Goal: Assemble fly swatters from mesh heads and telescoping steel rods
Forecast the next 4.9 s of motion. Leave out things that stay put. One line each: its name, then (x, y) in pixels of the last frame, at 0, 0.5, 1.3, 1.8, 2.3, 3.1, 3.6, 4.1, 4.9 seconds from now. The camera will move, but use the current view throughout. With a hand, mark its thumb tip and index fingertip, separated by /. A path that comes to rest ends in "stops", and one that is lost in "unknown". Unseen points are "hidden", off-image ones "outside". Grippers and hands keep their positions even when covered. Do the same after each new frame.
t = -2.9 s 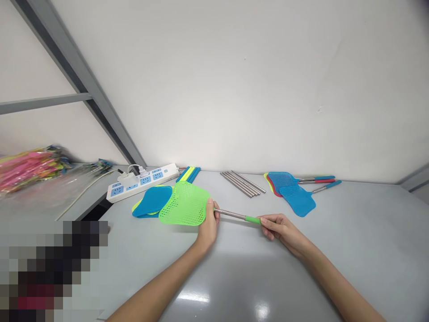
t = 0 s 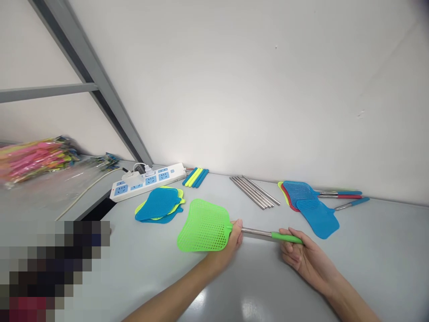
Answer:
green fly swatter with telescoping steel rod: (229, 228) (230, 230) (226, 210) (224, 212) (225, 215) (228, 216) (231, 217) stops
left hand: (242, 222)/(238, 245) (245, 222)/(240, 246) (219, 205)/(230, 202) (219, 198)/(221, 206) (221, 204)/(224, 204) (224, 208)/(231, 207) (228, 210)/(235, 212) (228, 211)/(233, 217) (229, 210)/(234, 220)
right hand: (291, 228)/(282, 232) (296, 226)/(284, 229) (288, 236)/(279, 238) (262, 262)/(263, 287) (265, 257)/(269, 284) (270, 252)/(267, 272) (273, 252)/(265, 269) (272, 251)/(260, 266) (274, 250)/(261, 263)

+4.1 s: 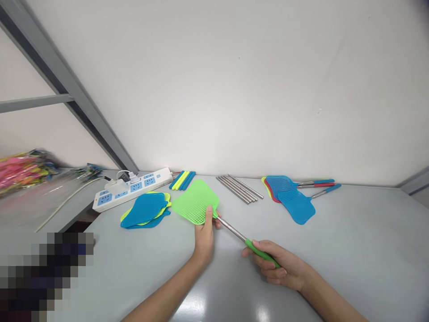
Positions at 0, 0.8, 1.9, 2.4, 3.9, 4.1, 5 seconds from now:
green fly swatter with telescoping steel rod: (215, 215) (217, 215) (218, 215) (216, 220) (239, 243) (237, 239) (233, 232)
left hand: (212, 208)/(218, 214) (213, 208)/(218, 217) (217, 210)/(221, 217) (222, 219)/(229, 230) (251, 239)/(250, 259) (246, 235)/(244, 262) (224, 227)/(238, 235)
right hand: (253, 241)/(243, 256) (255, 240)/(244, 254) (263, 229)/(252, 238) (269, 235)/(260, 221) (253, 240)/(267, 249) (258, 236)/(272, 246) (257, 235)/(263, 242)

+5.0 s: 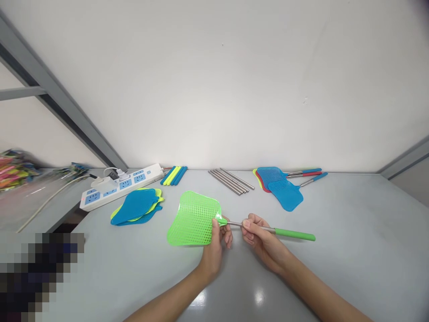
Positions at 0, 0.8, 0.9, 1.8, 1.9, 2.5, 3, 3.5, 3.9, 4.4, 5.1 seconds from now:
green fly swatter with telescoping steel rod: (223, 222) (223, 220) (223, 220) (220, 230) (220, 231) (215, 224) (211, 220) (201, 215) stops
left hand: (213, 218)/(228, 225) (217, 217)/(229, 236) (219, 218)/(230, 236) (238, 225)/(234, 250) (238, 224)/(233, 248) (234, 218)/(228, 240) (228, 216)/(222, 236) (218, 209)/(211, 230) (218, 209)/(210, 230) stops
right hand: (246, 223)/(252, 230) (247, 220)/(253, 229) (248, 220)/(253, 229) (244, 226)/(252, 237) (244, 227)/(253, 236) (251, 221)/(262, 229) (255, 217)/(267, 226) (258, 213)/(270, 222) (260, 212)/(269, 220) stops

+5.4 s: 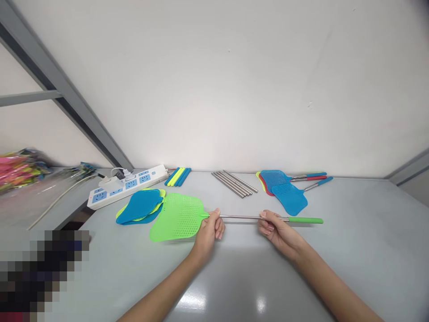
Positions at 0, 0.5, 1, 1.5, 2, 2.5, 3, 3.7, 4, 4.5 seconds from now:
green fly swatter with telescoping steel rod: (205, 216) (190, 220) (182, 230) (182, 232) (183, 235) (180, 232) (177, 227) (176, 223) (175, 219) (175, 218)
left hand: (220, 210)/(215, 230) (233, 217)/(228, 235) (242, 223)/(241, 247) (242, 226)/(240, 252) (242, 229)/(234, 248) (241, 226)/(230, 244) (238, 222)/(226, 239) (235, 219)/(222, 236) (232, 216)/(220, 233) (230, 215)/(218, 230)
right hand: (262, 213)/(270, 221) (252, 220)/(258, 230) (250, 226)/(256, 238) (248, 229)/(257, 240) unknown

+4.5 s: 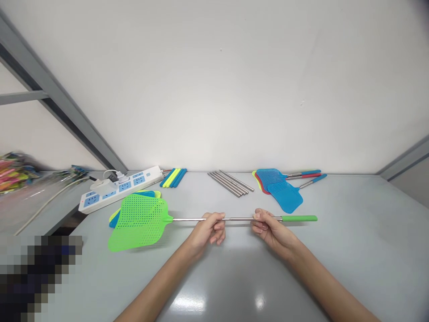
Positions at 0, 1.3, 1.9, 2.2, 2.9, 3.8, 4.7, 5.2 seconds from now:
green fly swatter with telescoping steel rod: (170, 219) (166, 211) (165, 208) (165, 208) (160, 222) (164, 216) (168, 212) (165, 209)
left hand: (226, 214)/(213, 231) (214, 207)/(204, 223) (209, 205)/(199, 220) (209, 205)/(199, 220) (224, 211)/(215, 231) (218, 210)/(204, 225) (212, 207)/(199, 221) (209, 203)/(198, 219)
right hand: (255, 216)/(267, 223) (262, 210)/(275, 218) (264, 209)/(276, 215) (264, 209)/(275, 215) (257, 211)/(263, 220) (261, 209)/(276, 219) (271, 206)/(286, 213) (271, 203)/(275, 210)

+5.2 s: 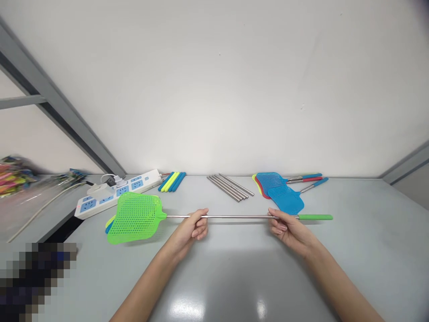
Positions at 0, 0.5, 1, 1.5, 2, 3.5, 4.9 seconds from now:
green fly swatter with telescoping steel rod: (163, 216) (147, 225) (103, 258) (116, 235) (113, 229) (113, 221) (111, 218)
left hand: (208, 209)/(196, 226) (222, 216)/(213, 235) (243, 236)/(237, 253) (241, 230)/(229, 244) (236, 226)/(222, 242) (223, 218)/(209, 228) (214, 215)/(199, 226)
right hand: (272, 209)/(277, 216) (266, 213)/(266, 219) (246, 230)/(247, 241) (248, 226)/(248, 234) (252, 224)/(253, 230) (262, 216)/(265, 219) (270, 212)/(271, 216)

